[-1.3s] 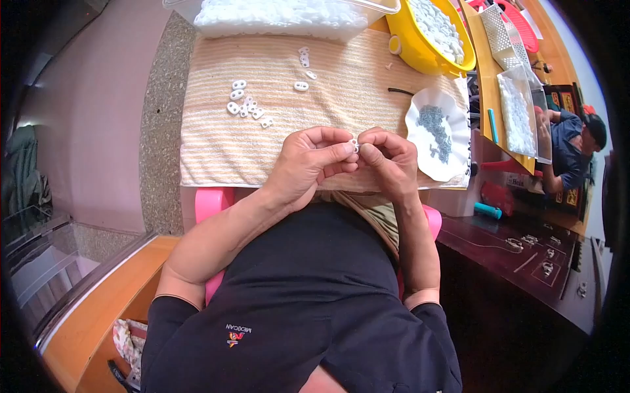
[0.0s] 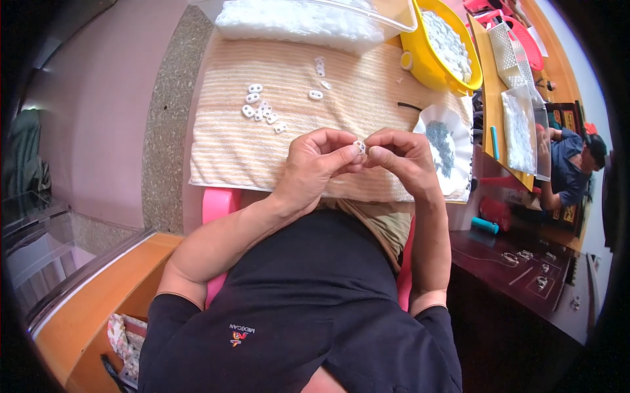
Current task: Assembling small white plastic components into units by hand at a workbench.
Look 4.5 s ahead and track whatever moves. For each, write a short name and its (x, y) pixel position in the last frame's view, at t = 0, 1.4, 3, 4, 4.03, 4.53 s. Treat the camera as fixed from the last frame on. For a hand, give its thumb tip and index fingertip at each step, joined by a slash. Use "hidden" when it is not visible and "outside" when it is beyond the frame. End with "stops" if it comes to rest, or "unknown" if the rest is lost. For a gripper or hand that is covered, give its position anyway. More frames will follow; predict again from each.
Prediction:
small white two-hole plastic insert: (359, 148) (353, 139) (348, 137) (348, 142) stops
white oval two-hole plastic shell: (315, 94) (360, 105) (369, 130) (363, 139) stops
tiny metal spring: (365, 148) (362, 136) (356, 135) (354, 140) (354, 140) hidden
left hand: (354, 147)/(356, 141) (349, 141)/(349, 132) (343, 136)/(345, 134) (343, 140)/(344, 137) stops
right hand: (374, 149)/(368, 146) (355, 115)/(351, 103) (368, 140)/(364, 124) (364, 149)/(357, 129) stops

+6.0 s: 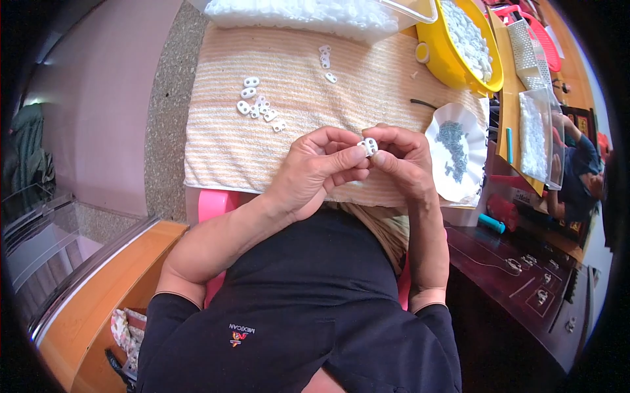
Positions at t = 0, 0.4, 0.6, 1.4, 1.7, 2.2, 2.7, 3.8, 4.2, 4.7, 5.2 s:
small white two-hole plastic insert: (362, 147) (364, 155) (364, 158) (404, 140) hidden hidden hidden hidden hidden hidden hidden
white oval two-hole plastic shell: (370, 146) (371, 155) (370, 158) (407, 139) hidden hidden hidden hidden hidden hidden hidden
small white two-hole plastic insert: (331, 78) (331, 78) (331, 78) (331, 78) (331, 78) (331, 78) (331, 78) (331, 78) (331, 78) (330, 76) (358, 130)
white oval two-hole plastic shell: (248, 92) (248, 92) (248, 92) (248, 92) (248, 92) (248, 92) (248, 92) (320, 105) stops
white oval two-hole plastic shell: (251, 82) (251, 82) (251, 82) (251, 82) (251, 82) (251, 82) (251, 82) (329, 102) stops
left hand: (356, 148)/(358, 142) (360, 154)/(357, 154) (359, 158)/(357, 158) (361, 152)/(362, 156) (365, 155)/(367, 156) (362, 151)/(365, 150) (380, 171)/(378, 171) (377, 168)/(376, 168) (375, 165)/(374, 167) (373, 162)/(370, 162) (352, 135)/(352, 127)
right hand: (374, 156)/(364, 133) (376, 168)/(365, 142) (374, 172)/(363, 145) (406, 141)/(410, 133) (481, 62)/(488, 54) (342, 77)/(344, 63) (289, 81)/(279, 68) (329, 110)/(323, 99) (347, 87)/(343, 76) (342, 82)/(343, 75) (369, 125)/(370, 118)

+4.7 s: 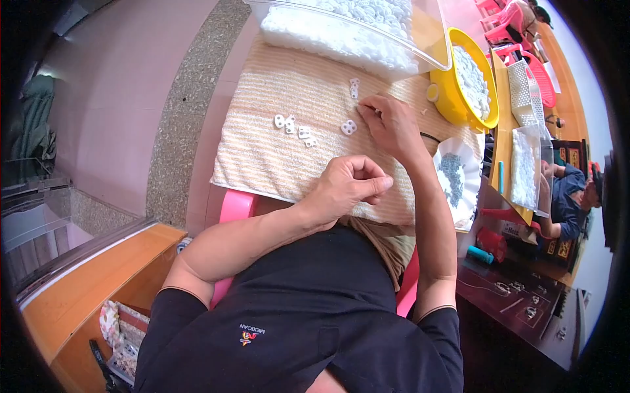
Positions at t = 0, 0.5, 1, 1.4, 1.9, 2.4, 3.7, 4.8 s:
small white two-hole plastic insert: (358, 105) (383, 153) (384, 163) (389, 171) (389, 172) (390, 174) stops
tiny metal spring: hidden hidden hidden hidden hidden hidden (416, 176) (389, 178)
left hand: (389, 181)/(386, 182) (375, 157)/(374, 151) (370, 160)/(372, 156) (375, 168)/(377, 164) (376, 171)/(378, 167) (377, 174)/(378, 169) (380, 175)/(382, 170) (381, 176)/(384, 172)
right hand: (365, 112)/(366, 106) (387, 151)/(388, 145) (382, 175)/(384, 164) (425, 175)/(429, 165) (441, 171)/(445, 162) (441, 170)/(443, 163) (419, 179)/(417, 176) (395, 179)/(389, 176)

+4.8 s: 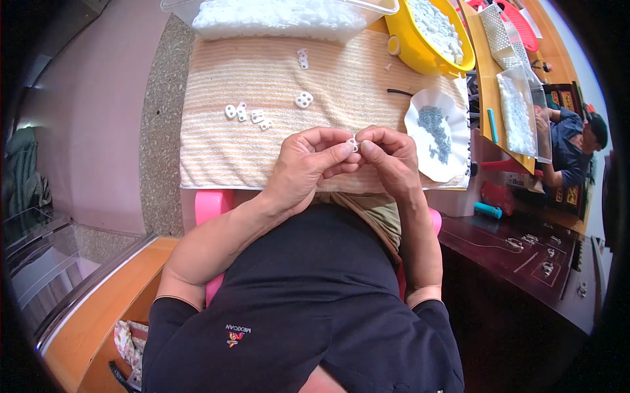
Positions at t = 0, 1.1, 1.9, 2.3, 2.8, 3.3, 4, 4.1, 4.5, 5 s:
small white two-hole plastic insert: (353, 144) (352, 147) (353, 145) (353, 145) (351, 143) (351, 141) (356, 145) (356, 145) (353, 140) (339, 130)
white oval two-hole plastic shell: (301, 102) (301, 102) (301, 102) (301, 102) (301, 102) (301, 102) (299, 104) (299, 103) (309, 97) (344, 122)
left hand: (346, 144)/(350, 138) (348, 147)/(350, 143) (347, 146)/(350, 141) (348, 146)/(352, 139) (347, 147)/(350, 139) (346, 142)/(349, 134) (347, 149)/(352, 136) (347, 149)/(352, 137) (344, 144)/(349, 132) (333, 131)/(338, 121)
right hand: (364, 144)/(359, 141) (361, 150)/(359, 151) (362, 148)/(356, 145) (362, 147)/(358, 144) (360, 146)/(357, 144) (369, 130)/(362, 126) (313, 113)/(311, 105) (313, 112)/(311, 105) (325, 104)/(323, 96) (356, 121)/(345, 115)

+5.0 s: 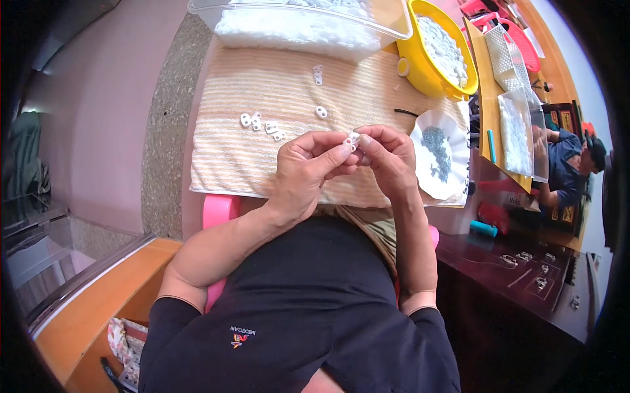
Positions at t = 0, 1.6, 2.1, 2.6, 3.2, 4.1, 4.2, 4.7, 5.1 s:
small white two-hole plastic insert: (349, 145) (350, 147) (351, 150) (352, 152) (354, 154) (361, 156) (361, 157) (360, 162) (362, 164)
white oval two-hole plastic shell: (354, 139) (365, 143) (363, 147) (362, 150) (360, 152) (367, 155) (368, 156) (366, 162) (366, 165)
right hand: (365, 138)/(355, 132) (367, 152)/(362, 133) (365, 156)/(361, 135) (364, 158)/(358, 138) (363, 160)/(358, 140) (370, 163)/(362, 145) (371, 166)/(363, 146) (370, 175)/(363, 152) (366, 176)/(361, 157)

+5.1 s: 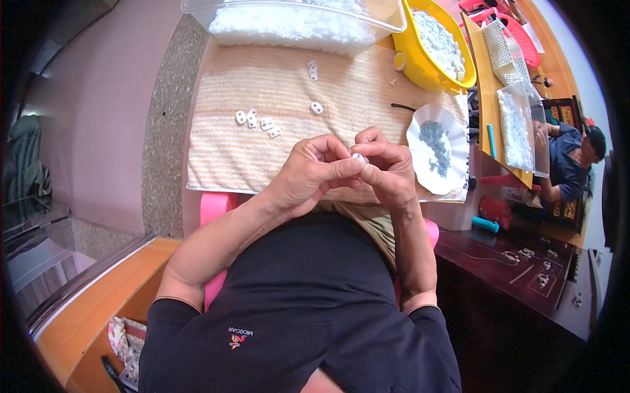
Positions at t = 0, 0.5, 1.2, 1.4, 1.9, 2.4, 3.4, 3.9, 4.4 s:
small white two-hole plastic insert: (357, 159) (378, 146) hidden hidden hidden hidden hidden hidden hidden
white oval two-hole plastic shell: (360, 159) (381, 145) hidden hidden hidden hidden hidden hidden hidden
small white two-hole plastic insert: (313, 76) (313, 76) (313, 76) (313, 76) (313, 76) (310, 77) (349, 142) stops
left hand: (354, 161)/(349, 162) (352, 151)/(353, 155) (358, 162)/(359, 161) (359, 162)/(360, 161) (358, 159)/(358, 158) (354, 154)/(355, 154) (344, 145)/(345, 139) stops
right hand: (361, 171)/(356, 151) (384, 145)/(387, 139) (343, 108)/(340, 96) (320, 113)/(321, 104) (323, 120)/(324, 112) (319, 82)/(321, 74) (354, 140)/(351, 137) (353, 152)/(346, 141) (346, 155)/(347, 143)

